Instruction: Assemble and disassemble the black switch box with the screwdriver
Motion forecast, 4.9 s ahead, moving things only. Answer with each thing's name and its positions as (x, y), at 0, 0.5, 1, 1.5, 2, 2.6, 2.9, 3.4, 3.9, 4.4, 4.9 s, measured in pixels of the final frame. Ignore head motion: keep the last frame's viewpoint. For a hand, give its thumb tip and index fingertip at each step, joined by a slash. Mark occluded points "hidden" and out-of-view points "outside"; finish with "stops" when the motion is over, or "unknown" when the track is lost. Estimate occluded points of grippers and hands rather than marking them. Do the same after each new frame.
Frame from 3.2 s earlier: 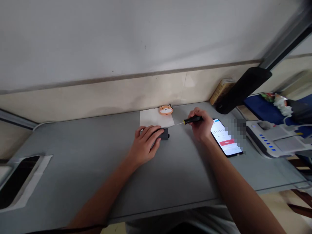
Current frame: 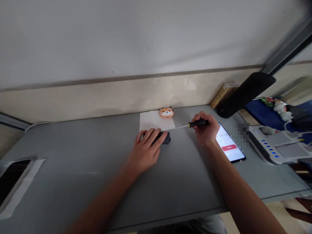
black and yellow screwdriver: (194, 124) (195, 120) (207, 122) (184, 148) (183, 151) (168, 155) (167, 157) (181, 143) (189, 136) (189, 136) (190, 133)
black switch box cover with red lettering: (162, 138) (159, 139) (161, 141) stops
left hand: (156, 143)/(167, 134) (149, 140)/(154, 135) (151, 136)/(152, 134) (149, 136)/(152, 138) (146, 135)/(151, 136) (147, 137)/(152, 137) (147, 138)/(151, 138) (162, 155)/(161, 152) (156, 142)/(153, 146) (156, 139)/(156, 144) (149, 124)/(149, 126)
right hand: (201, 117)/(200, 121) (203, 113)/(202, 117) (218, 109)/(213, 118) (181, 137)/(188, 151) (184, 139)/(189, 154) (170, 145)/(171, 157) (168, 148)/(170, 160) (187, 129)/(182, 142) (194, 121)/(190, 133) (197, 121)/(192, 132) (198, 118)/(193, 131)

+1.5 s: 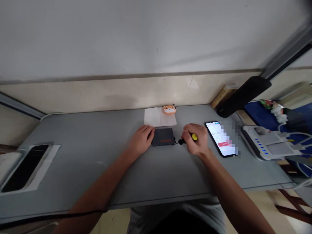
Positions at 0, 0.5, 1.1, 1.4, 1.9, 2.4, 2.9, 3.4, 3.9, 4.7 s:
black and yellow screwdriver: (184, 140) (183, 142) (170, 145) (169, 147) (182, 137) (189, 131) (189, 130) (190, 128) (192, 127) (186, 131)
black switch box cover with red lettering: (163, 136) (163, 136) (162, 137) (162, 137) (163, 137) (163, 137) (163, 137) (163, 137) (165, 138) (161, 143)
left hand: (153, 130)/(155, 132) (151, 129)/(155, 130) (152, 131)/(156, 131) (151, 131)/(155, 132) (164, 147)/(164, 144) (159, 135)/(156, 138) (159, 133)/(158, 137) (153, 119)/(152, 121) (163, 141)/(160, 129) (155, 134)/(161, 129)
right hand: (182, 131)/(187, 143) (185, 132)/(188, 145) (172, 137)/(172, 148) (170, 140)/(171, 150) (187, 124)/(183, 136) (194, 118)/(190, 129) (197, 118)/(192, 128) (198, 116)/(193, 127) (202, 116)/(196, 125) (192, 121)/(188, 131)

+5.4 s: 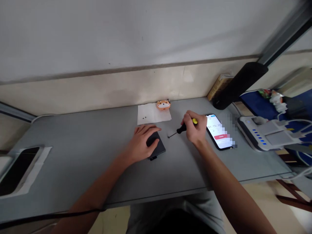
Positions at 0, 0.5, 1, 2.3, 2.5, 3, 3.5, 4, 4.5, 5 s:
black and yellow screwdriver: (182, 129) (181, 124) (186, 120) (192, 133) (189, 133) (189, 135) (171, 135) (170, 136) (185, 129) (173, 131)
black switch box cover with red lettering: (156, 146) (153, 147) (153, 147) (165, 144) (164, 143) (165, 137) (163, 131) (164, 132) (175, 130) (179, 132)
left hand: (156, 138)/(161, 131) (159, 133)/(160, 135) (143, 114)/(143, 117) (159, 154)/(158, 143) (158, 154)/(159, 141) (160, 151)/(161, 133) (158, 150)/(159, 129) (154, 148)/(156, 130) (150, 145)/(153, 129) (147, 140)/(147, 123)
right hand: (186, 115)/(185, 127) (190, 111)/(184, 123) (196, 108)/(189, 116) (190, 119)/(196, 132) (188, 120)/(195, 132) (195, 130)/(191, 140) (175, 126)/(174, 136) (176, 125)/(174, 137) (191, 117)/(186, 131) (177, 122)/(174, 133)

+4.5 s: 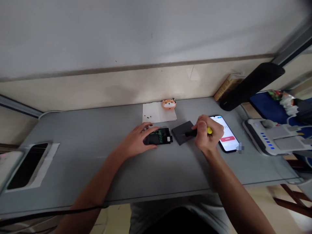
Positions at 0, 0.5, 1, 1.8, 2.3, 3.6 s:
black and yellow screwdriver: (194, 133) (181, 134) (169, 139) (186, 125) (194, 119) (195, 122)
green circuit board: (161, 136) (161, 134) (161, 134) (161, 134) (161, 134) (176, 158)
left hand: (154, 145)/(158, 129) (152, 140)/(152, 123) (144, 129)/(148, 127) (156, 125)/(157, 126) (166, 121)/(166, 118) (181, 172)/(182, 157)
right hand: (201, 120)/(194, 134) (186, 125)/(182, 135) (173, 133)/(170, 142) (199, 110)/(189, 123) (204, 111)/(197, 115) (212, 117)/(202, 121)

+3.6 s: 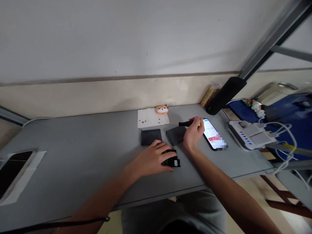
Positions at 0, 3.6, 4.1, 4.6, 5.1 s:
black and yellow screwdriver: (185, 124) hidden hidden (210, 119) (174, 127)
black switch box cover with red lettering: (176, 135) (176, 135) (176, 135) (176, 135) (170, 133)
green circuit board: (170, 159) (167, 153) stops
left hand: (175, 171)/(175, 157) (139, 128)/(140, 132) (139, 127)/(139, 131) (145, 133)/(146, 133) (141, 133)/(143, 137)

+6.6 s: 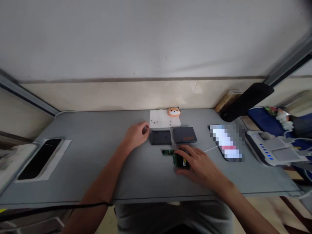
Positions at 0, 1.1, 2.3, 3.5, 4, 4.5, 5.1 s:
black and yellow screwdriver: (203, 152) (183, 130) (185, 121) (189, 122) (187, 123) (187, 126) (185, 126)
green circuit board: (178, 158) (164, 135) (166, 135) stops
left hand: (146, 130)/(148, 129) (150, 134)/(151, 137) (166, 142)/(168, 129) (166, 140)/(165, 135) (164, 133)/(165, 136) (166, 137)/(167, 139) (170, 144)/(169, 127)
right hand: (177, 167)/(174, 152) (165, 142)/(165, 136) (190, 113)/(185, 120) (196, 108)/(190, 119) (193, 110)/(188, 121) (191, 116)/(190, 122) (185, 119)/(185, 125)

